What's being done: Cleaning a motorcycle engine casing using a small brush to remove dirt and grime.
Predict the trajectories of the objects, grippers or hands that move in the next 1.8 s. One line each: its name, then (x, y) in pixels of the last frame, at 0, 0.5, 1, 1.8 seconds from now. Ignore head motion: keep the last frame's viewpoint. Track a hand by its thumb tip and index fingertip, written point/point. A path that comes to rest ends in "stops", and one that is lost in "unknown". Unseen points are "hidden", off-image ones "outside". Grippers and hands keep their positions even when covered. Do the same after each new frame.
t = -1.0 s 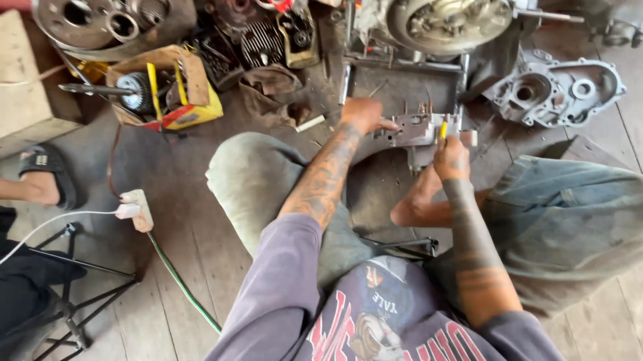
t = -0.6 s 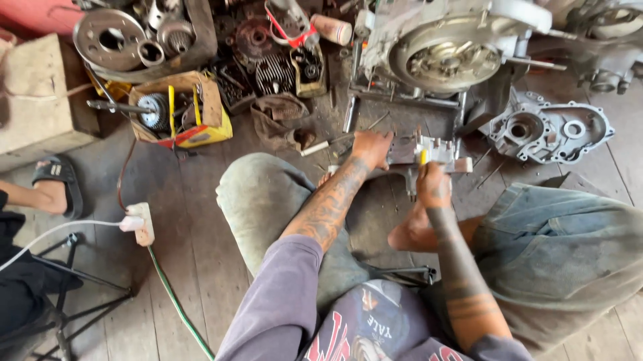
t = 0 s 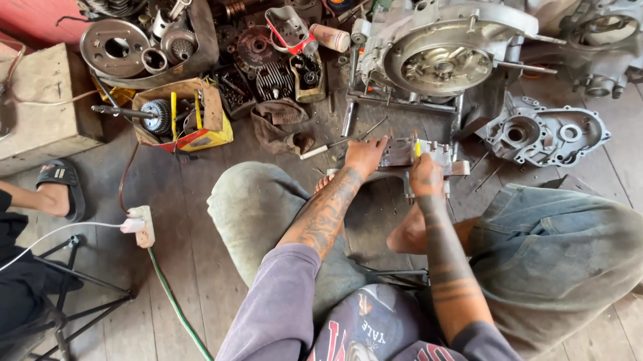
small yellow-handled brush: (418, 149) (420, 156) (432, 162) (432, 168)
grey metal engine casing with studs: (406, 156) (407, 156) (409, 164) (412, 170)
left hand: (376, 164)/(384, 136) (378, 166)/(385, 137) (388, 178)/(393, 144) (389, 184)/(395, 151)
right hand: (418, 159)/(417, 167) (421, 163)/(422, 171) (431, 167)/(432, 179) (430, 175)/(430, 186)

